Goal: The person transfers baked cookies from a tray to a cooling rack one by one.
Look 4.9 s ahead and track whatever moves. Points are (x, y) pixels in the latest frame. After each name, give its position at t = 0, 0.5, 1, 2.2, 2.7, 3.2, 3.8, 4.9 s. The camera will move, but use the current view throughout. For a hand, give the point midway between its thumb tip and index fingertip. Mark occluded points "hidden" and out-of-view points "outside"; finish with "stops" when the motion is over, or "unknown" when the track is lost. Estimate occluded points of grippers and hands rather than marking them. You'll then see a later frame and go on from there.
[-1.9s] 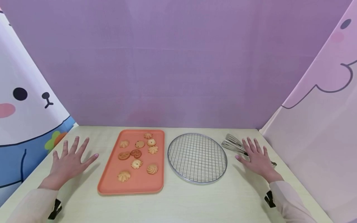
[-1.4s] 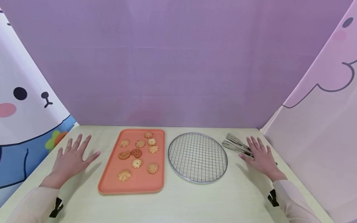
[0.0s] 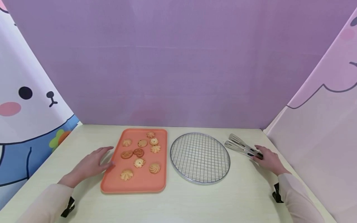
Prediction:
metal tongs: (248, 150) (248, 149) (247, 149) (248, 149) (249, 147) (247, 144) (240, 144) (216, 146)
right hand: (253, 152) (251, 153) (250, 154) (250, 153) (251, 151) (249, 148) (242, 148) (218, 149)

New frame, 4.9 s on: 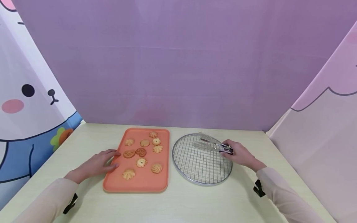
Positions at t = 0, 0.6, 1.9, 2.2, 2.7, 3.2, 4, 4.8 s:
metal tongs: (219, 147) (205, 148) (182, 160) (180, 161) (178, 163) stops
right hand: (220, 150) (207, 151) (183, 162) (180, 164) stops

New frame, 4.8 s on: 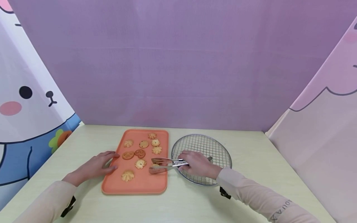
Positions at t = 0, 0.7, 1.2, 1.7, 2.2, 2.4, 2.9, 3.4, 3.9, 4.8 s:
metal tongs: (176, 164) (175, 164) (175, 164) (175, 162) (177, 157) (180, 155) (189, 149) (198, 146) (201, 146) (202, 146)
round swirl cookie: (155, 168) (155, 168) (155, 167) (155, 166) (157, 160) (159, 157) (170, 148) (179, 143) (184, 143) (184, 146)
right hand: (178, 167) (177, 168) (177, 167) (177, 167) (179, 162) (182, 159) (191, 152) (199, 149) (202, 149) (203, 148)

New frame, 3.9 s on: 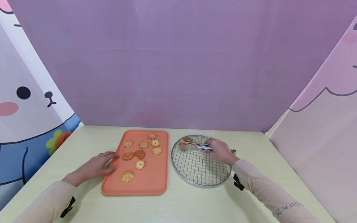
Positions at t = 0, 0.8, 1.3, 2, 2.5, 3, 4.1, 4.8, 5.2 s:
metal tongs: (201, 146) (202, 146) (201, 143) (189, 147) (180, 147) (176, 149) stops
right hand: (202, 149) (203, 149) (202, 145) (190, 149) (181, 151) (177, 151) (176, 152) stops

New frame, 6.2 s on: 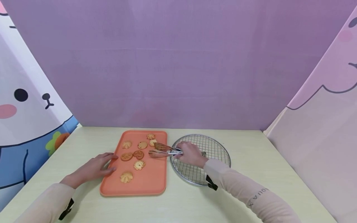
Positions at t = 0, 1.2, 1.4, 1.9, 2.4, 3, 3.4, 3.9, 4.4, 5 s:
metal tongs: (173, 151) (174, 148) (176, 146) (186, 143) (197, 144) (207, 144) (211, 144) (211, 146) (210, 147) (208, 144)
flower-shaped ridged cookie: (155, 152) (156, 148) (159, 146) (169, 141) (180, 141) (190, 140) (194, 140) (194, 142) stops
right hand: (174, 155) (175, 152) (177, 151) (187, 147) (198, 147) (208, 147) (212, 147) (211, 148) (211, 151) (209, 148)

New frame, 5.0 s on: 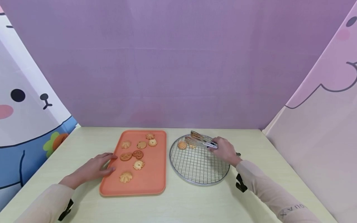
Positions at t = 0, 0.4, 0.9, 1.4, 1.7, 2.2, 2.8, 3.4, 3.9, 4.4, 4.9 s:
metal tongs: (207, 143) (200, 144) (190, 146) (179, 143) (175, 144) (172, 144) (168, 143) stops
right hand: (208, 147) (201, 149) (191, 148) (181, 146) (176, 147) (173, 147) (169, 147) stops

